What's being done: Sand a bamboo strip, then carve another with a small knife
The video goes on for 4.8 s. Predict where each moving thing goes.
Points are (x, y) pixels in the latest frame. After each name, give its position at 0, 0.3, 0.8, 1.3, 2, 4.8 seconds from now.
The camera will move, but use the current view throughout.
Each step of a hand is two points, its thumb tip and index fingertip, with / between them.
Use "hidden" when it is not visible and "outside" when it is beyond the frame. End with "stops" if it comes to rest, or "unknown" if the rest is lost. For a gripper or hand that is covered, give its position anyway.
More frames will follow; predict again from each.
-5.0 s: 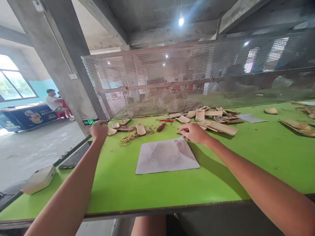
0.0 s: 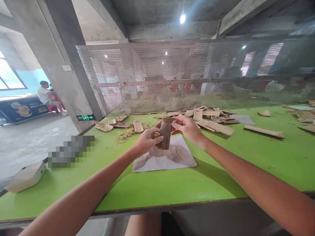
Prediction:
short curved bamboo piece: (165, 134) (164, 134) (165, 135) (170, 136) (167, 136) (153, 134)
left hand: (166, 137)/(166, 137) (165, 140)/(164, 139) (164, 146)/(166, 141) (163, 137)/(163, 136) (163, 135)/(162, 132) (153, 122)/(155, 124)
right hand: (171, 124)/(167, 121) (170, 123)/(168, 122) (166, 128)/(166, 122) (167, 134)/(168, 121) (167, 136)/(162, 127) unknown

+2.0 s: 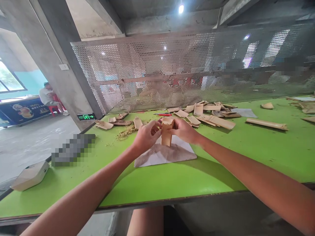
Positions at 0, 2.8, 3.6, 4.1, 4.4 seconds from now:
short curved bamboo piece: (167, 132) (153, 130) stops
wide curved bamboo strip: (266, 124) hidden (175, 120) (166, 117) (162, 121)
left hand: (163, 131)/(161, 128) (153, 118)/(154, 120) (152, 119)/(155, 122) stops

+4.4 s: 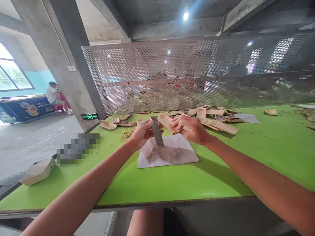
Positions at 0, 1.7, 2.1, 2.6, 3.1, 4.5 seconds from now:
short curved bamboo piece: (157, 132) (153, 134) (149, 134) (151, 134) (155, 137) (163, 136)
wide curved bamboo strip: (167, 123) hidden (245, 128) stops
small knife with dark red handle: (160, 125) (160, 125) (160, 125) (161, 119) (182, 117) (177, 131)
left hand: (154, 120)/(158, 122) (152, 122)/(156, 124) (148, 121)/(155, 125) (151, 120)/(159, 125) (163, 135)/(162, 125) (163, 135)/(164, 132)
right hand: (176, 130)/(180, 135) (215, 114)/(212, 113) (166, 122)/(163, 119) (164, 123)/(162, 117) (175, 119)/(179, 124) (174, 131)/(175, 134)

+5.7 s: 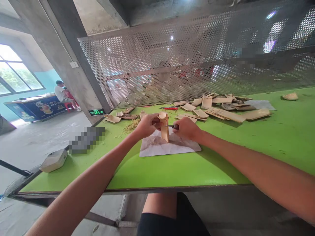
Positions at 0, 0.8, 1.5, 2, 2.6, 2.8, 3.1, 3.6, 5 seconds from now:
white sandpaper sheet: (169, 142) (169, 142) (169, 142) (169, 142) (169, 142) (169, 142) (169, 142) (169, 142) (203, 115)
small knife with dark red handle: (175, 127) (176, 120) (175, 127) (176, 121) (174, 129) (175, 122) (175, 124) (175, 131) (223, 95)
left hand: (161, 126)/(163, 123) (163, 125)/(164, 123) (162, 125)/(164, 118) (159, 121)/(163, 115) (157, 121)/(163, 115) (158, 122)/(163, 115) (158, 121)/(163, 115) (157, 121)/(161, 115) (156, 120)/(158, 114)
right hand: (176, 130)/(179, 133) (178, 124)/(178, 126) (178, 130)/(179, 132) (178, 123)/(179, 126) (178, 131)/(179, 132) (176, 125)/(177, 127) (176, 126)/(178, 128) (178, 133)/(181, 136) (198, 108)/(203, 111)

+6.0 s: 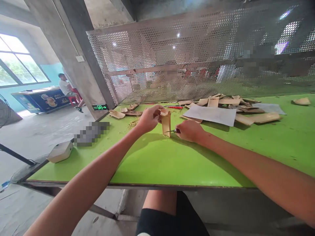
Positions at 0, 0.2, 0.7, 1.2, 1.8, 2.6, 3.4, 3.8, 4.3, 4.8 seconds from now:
short curved bamboo piece: (166, 123) (167, 123) (165, 123) (162, 121) (160, 122) (166, 125) (166, 125) (166, 125) (166, 124) (167, 123)
small knife with dark red handle: (176, 131) (176, 131) (175, 131) (174, 132) (176, 132) (176, 118) (175, 124) (175, 126) (175, 133) (175, 132)
left hand: (161, 118)/(164, 113) (162, 118)/(165, 113) (162, 117)/(163, 112) (163, 116)/(160, 110) (160, 116)/(156, 111) (168, 119)/(167, 117) (167, 119)/(167, 118) (167, 120)/(167, 118) (166, 120)/(166, 118) (174, 125)/(169, 124)
right hand: (177, 132)/(180, 132) (178, 131)/(180, 133) (177, 132)/(179, 134) (176, 134)/(177, 135) (179, 134)/(180, 135) (176, 120)/(178, 122) (176, 126)/(177, 128) (175, 128)/(176, 130) (176, 133)/(178, 134) (176, 132)/(178, 134)

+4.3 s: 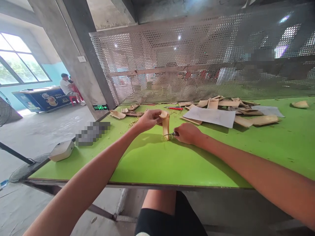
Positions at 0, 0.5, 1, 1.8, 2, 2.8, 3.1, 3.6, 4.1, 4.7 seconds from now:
small knife with dark red handle: (175, 134) (175, 133) (174, 132) (173, 132) (173, 132) (176, 132) (178, 126) (182, 119) (180, 120) (179, 120)
left hand: (166, 121)/(166, 119) (174, 126)/(169, 125) (169, 118)/(166, 120) (165, 116)/(164, 119) (164, 116)/(163, 119) (166, 117)/(163, 119) (172, 119)/(166, 122) (170, 118)/(167, 120) (167, 121)/(166, 122) (167, 119)/(167, 120)
right hand: (175, 134)/(178, 135) (176, 133)/(178, 135) (174, 133)/(178, 136) (175, 135)/(177, 136) (174, 135)/(176, 136) (178, 133)/(180, 135) (180, 127)/(181, 128) (183, 121)/(184, 122) (181, 122)/(182, 123) (180, 122)/(180, 124)

